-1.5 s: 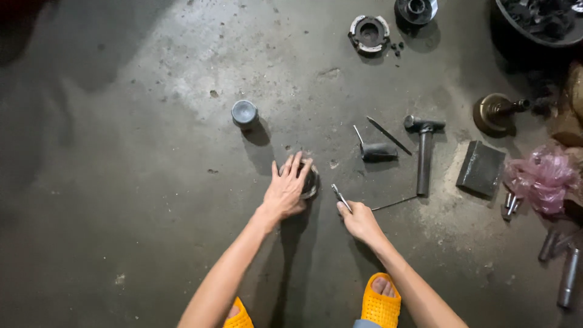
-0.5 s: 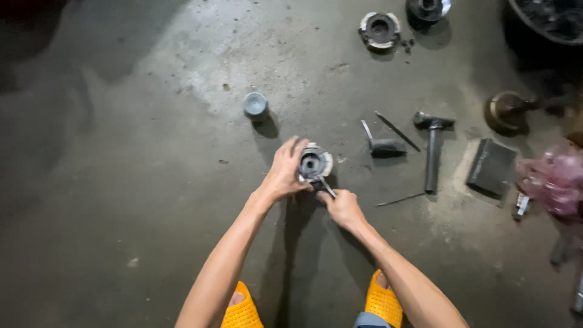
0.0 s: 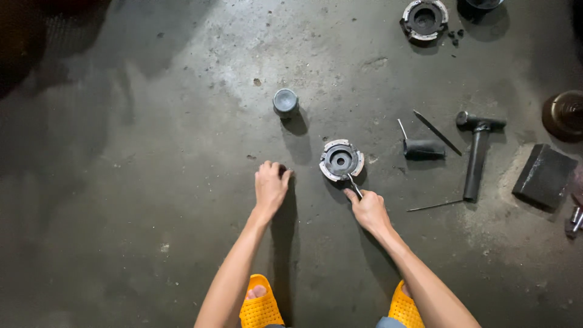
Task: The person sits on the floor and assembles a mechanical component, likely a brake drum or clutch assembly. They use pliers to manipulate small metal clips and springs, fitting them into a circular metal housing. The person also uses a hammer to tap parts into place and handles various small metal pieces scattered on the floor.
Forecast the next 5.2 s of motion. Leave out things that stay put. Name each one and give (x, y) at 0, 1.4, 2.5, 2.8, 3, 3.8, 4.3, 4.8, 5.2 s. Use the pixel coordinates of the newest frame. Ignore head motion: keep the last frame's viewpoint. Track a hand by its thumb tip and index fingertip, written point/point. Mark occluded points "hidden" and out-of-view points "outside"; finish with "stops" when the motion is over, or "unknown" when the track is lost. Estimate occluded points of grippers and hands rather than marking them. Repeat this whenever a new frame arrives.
left hand: (289, 173)/(282, 172) (332, 168)/(332, 166) (341, 176)/(339, 175) (342, 180)/(340, 176) (341, 184)/(341, 175) (338, 181)/(345, 177) stops
right hand: (348, 193)/(354, 208) (350, 194)/(355, 206) (350, 198)/(354, 206) (352, 197)/(355, 207) (352, 197)/(354, 207) (356, 189)/(366, 195) (363, 183)/(375, 183) (366, 183)/(371, 186) (366, 188)/(373, 191)

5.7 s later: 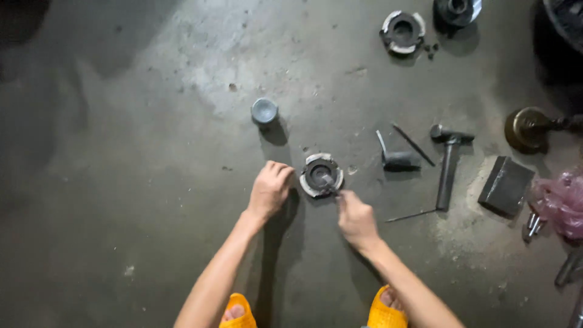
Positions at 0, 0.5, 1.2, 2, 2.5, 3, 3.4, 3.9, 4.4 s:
round clutch shoe assembly: (321, 175) (316, 180) (319, 180) (319, 180) (319, 180) (319, 180) (330, 184) (333, 182) (323, 170)
metal pliers: (335, 191) (349, 210) (313, 177) (297, 183) (299, 181) (366, 190) (363, 201) (336, 207) (333, 193)
left hand: (293, 176)/(295, 171) (297, 155)/(298, 150) (288, 173)/(287, 167) (290, 178)/(290, 178) (292, 179)/(292, 179) (265, 190)/(264, 187) (320, 205)/(326, 158) (318, 200)/(326, 149) (309, 184)/(309, 146)
right hand: (341, 199)/(341, 197) (338, 213)/(339, 209) (314, 189)/(319, 203) (300, 191)/(311, 207) (303, 189)/(312, 211) (354, 194)/(355, 199) (360, 205)/(354, 213) (338, 219)/(337, 224) (328, 199)/(331, 209)

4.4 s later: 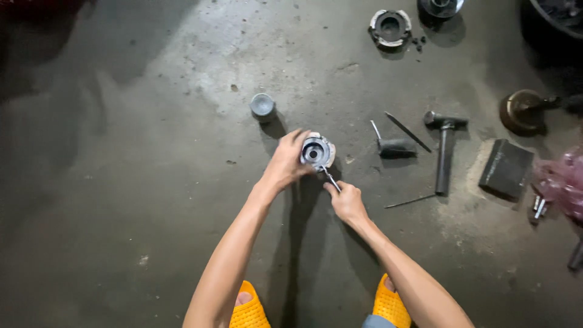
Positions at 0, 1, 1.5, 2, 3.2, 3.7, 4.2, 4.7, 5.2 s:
metal pliers: (332, 180) (329, 181) (327, 181) (329, 182) (341, 186) (342, 185) (343, 188) (339, 182) (324, 167)
left hand: (307, 171)/(305, 134) (275, 173)/(271, 172) (308, 170)/(310, 168) (312, 167)/(310, 168) (310, 179)/(316, 174) (308, 179)/(314, 174) (307, 178)/(313, 173) (307, 175)/(314, 172) (303, 172)/(309, 167)
right hand: (327, 186)/(330, 196) (323, 188)/(328, 198) (323, 189)/(328, 198) (322, 190)/(328, 199) (333, 178)/(340, 191) (322, 184)/(333, 189) (322, 177)/(335, 179) (332, 179)/(348, 183) (326, 178)/(333, 181)

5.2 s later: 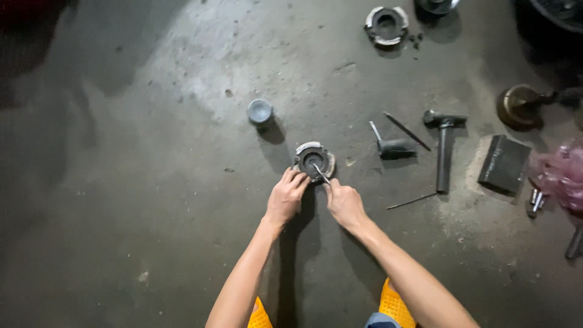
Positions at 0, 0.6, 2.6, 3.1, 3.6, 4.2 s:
round clutch shoe assembly: (313, 162) (311, 177) outside outside outside hidden
metal pliers: (322, 175) (369, 209) hidden hidden (399, 205) (399, 205)
left hand: (304, 183)/(309, 177) (308, 197)/(306, 154) unknown
right hand: (327, 187)/(334, 189) (342, 207)/(348, 194) outside (375, 115)/(371, 115) unknown

